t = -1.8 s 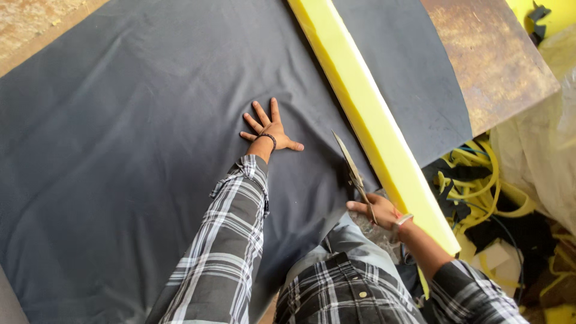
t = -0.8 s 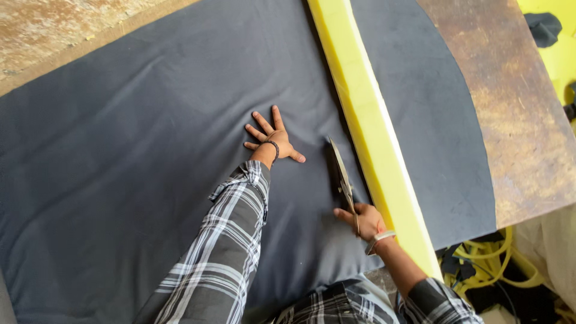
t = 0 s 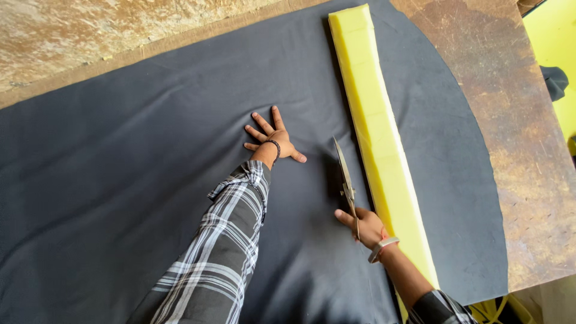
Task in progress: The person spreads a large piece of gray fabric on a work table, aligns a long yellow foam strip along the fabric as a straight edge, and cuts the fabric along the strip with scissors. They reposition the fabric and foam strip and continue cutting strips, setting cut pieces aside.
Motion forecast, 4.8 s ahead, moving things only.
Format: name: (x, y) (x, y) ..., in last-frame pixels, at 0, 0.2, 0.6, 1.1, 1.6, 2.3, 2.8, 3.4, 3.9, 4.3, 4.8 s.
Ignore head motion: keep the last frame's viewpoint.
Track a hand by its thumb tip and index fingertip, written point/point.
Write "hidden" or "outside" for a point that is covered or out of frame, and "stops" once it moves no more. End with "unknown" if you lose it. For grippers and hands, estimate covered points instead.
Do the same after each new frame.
large metal scissors: (348, 190) (345, 178) (337, 150) (332, 117) (325, 87) (311, 44) (307, 35) (314, 40) (452, 243) outside outside
long gray fabric strip: hidden hidden hidden hidden hidden hidden hidden hidden hidden (371, 244) (358, 233)
left hand: (306, 160)/(272, 106) (303, 150)/(269, 96) (301, 143)/(267, 88) (301, 134)/(265, 80) (301, 133)/(265, 79) (300, 130)/(264, 77) (298, 131)/(263, 78) (298, 131)/(263, 79) (321, 194)/(312, 163) (375, 317)/(376, 301) (394, 309)/(385, 300)
right hand: (335, 210)/(344, 217) (332, 199)/(344, 211) (325, 166)/(333, 181) (319, 137)/(331, 152) (313, 107)/(331, 127) (299, 71)/(323, 84) (295, 53)/(311, 67) (305, 57)/(318, 78) (434, 263)/(435, 278) outside outside

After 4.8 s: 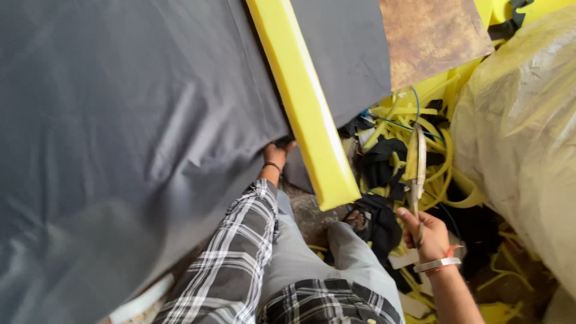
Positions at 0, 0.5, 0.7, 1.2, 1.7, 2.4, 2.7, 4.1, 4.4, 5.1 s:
large metal scissors: (416, 187) (379, 231) (366, 234) (372, 226) (365, 215) (378, 215) (380, 212) (360, 157) (357, 148) (347, 116)
long gray fabric strip: (259, 67) (268, 110) (268, 111) (264, 106) (262, 108) (261, 105) (261, 100) (258, 85) (255, 78) (251, 55)
left hand: (303, 141)/(297, 139) (314, 197)/(315, 189) (312, 199)/(312, 192) (312, 202)/(310, 196) (310, 201)/(304, 200) (326, 200)/(327, 195) (355, 181)/(354, 180) (358, 191)/(355, 189) (358, 193)/(355, 187) (363, 204)/(365, 210)
right hand: (402, 213)/(405, 229) (379, 249)/(381, 258) (366, 251)/(367, 258) (369, 241)/(368, 248) (361, 234)/(357, 240) (373, 235)/(376, 244) (376, 236)/(375, 241) (354, 183)/(362, 191) (351, 170)/(355, 179) (339, 133)/(352, 148)

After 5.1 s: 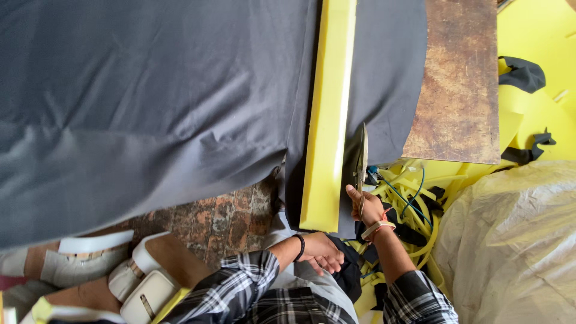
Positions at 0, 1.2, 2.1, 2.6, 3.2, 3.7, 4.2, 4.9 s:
large metal scissors: (361, 174) (369, 126) (368, 119) (372, 87) (375, 31) (374, 2) outside outside
tapered gray fabric offcut: (392, 72) (392, 72) (399, 95) (401, 84) (412, 72) (417, 65) (429, 50) (442, 7)
left hand: (341, 254)/(341, 261) (338, 116)/(349, 83) (404, 123)/(406, 126) (431, 114)/(434, 114) (470, 104)/(465, 103) (505, 85)/(504, 90) (529, 68)/(535, 67) outside
right hand: (348, 184)/(353, 202) (352, 147)/(356, 166) (352, 140)/(360, 157) (360, 118)/(372, 126) (360, 63)/(366, 83) (359, 26)/(365, 47) outside/(363, 7) outside

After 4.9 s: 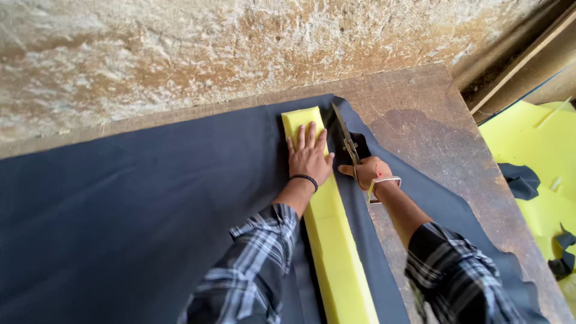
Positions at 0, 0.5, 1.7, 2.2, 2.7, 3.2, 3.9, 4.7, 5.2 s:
large metal scissors: (349, 144) (346, 131) (405, 165) (398, 236) stops
long yellow foam strip: (331, 229) (331, 229) (331, 229) (342, 246) (249, 288) outside outside outside outside
tapered gray fabric offcut: (455, 212) (455, 212) (459, 233) (435, 222) stops
left hand: (330, 155)/(322, 127) (330, 158)/(324, 130) (329, 159)/(325, 131) (327, 288)/(321, 261) outside outside outside outside outside
right hand: (339, 169)/(359, 181) (335, 152)/(357, 161) (391, 189)/(400, 198) outside/(382, 318) outside outside outside outside outside

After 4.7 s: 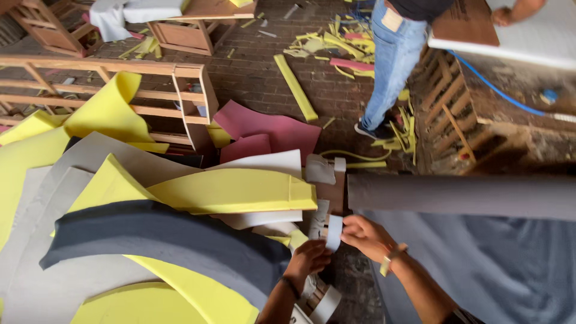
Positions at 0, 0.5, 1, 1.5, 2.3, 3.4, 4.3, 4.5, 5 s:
left hand: (319, 247)/(324, 243) outside outside outside outside outside outside outside outside
right hand: (342, 235)/(344, 221) outside outside outside outside outside unknown

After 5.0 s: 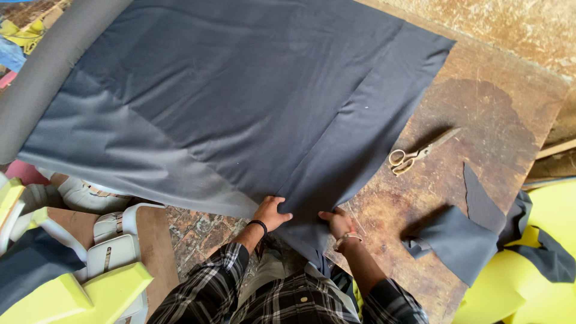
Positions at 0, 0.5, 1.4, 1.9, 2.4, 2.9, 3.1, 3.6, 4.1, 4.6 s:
long gray fabric strip: (356, 148) (341, 130) (244, 152) (258, 148) (264, 160) (303, 117) (299, 127) (314, 117) (336, 106) (313, 116)
left hand: (292, 215)/(283, 196) (305, 135)/(310, 129) (221, 115)/(228, 118) (274, 132)/(278, 124) (269, 147)/(269, 133) (308, 90)/(316, 75) (308, 84)/(311, 73) (335, 55)/(330, 44) (363, 37)/(354, 37) (272, 123)/(268, 115)
right hand: (322, 212)/(322, 211) (334, 145)/(324, 141) (268, 161)/(271, 151) (251, 142)/(275, 134) (292, 150)/(305, 151) (336, 92)/(346, 92) (358, 92)/(371, 101) (360, 80)/(371, 82) (391, 71)/(402, 77) (344, 127)/(357, 131)

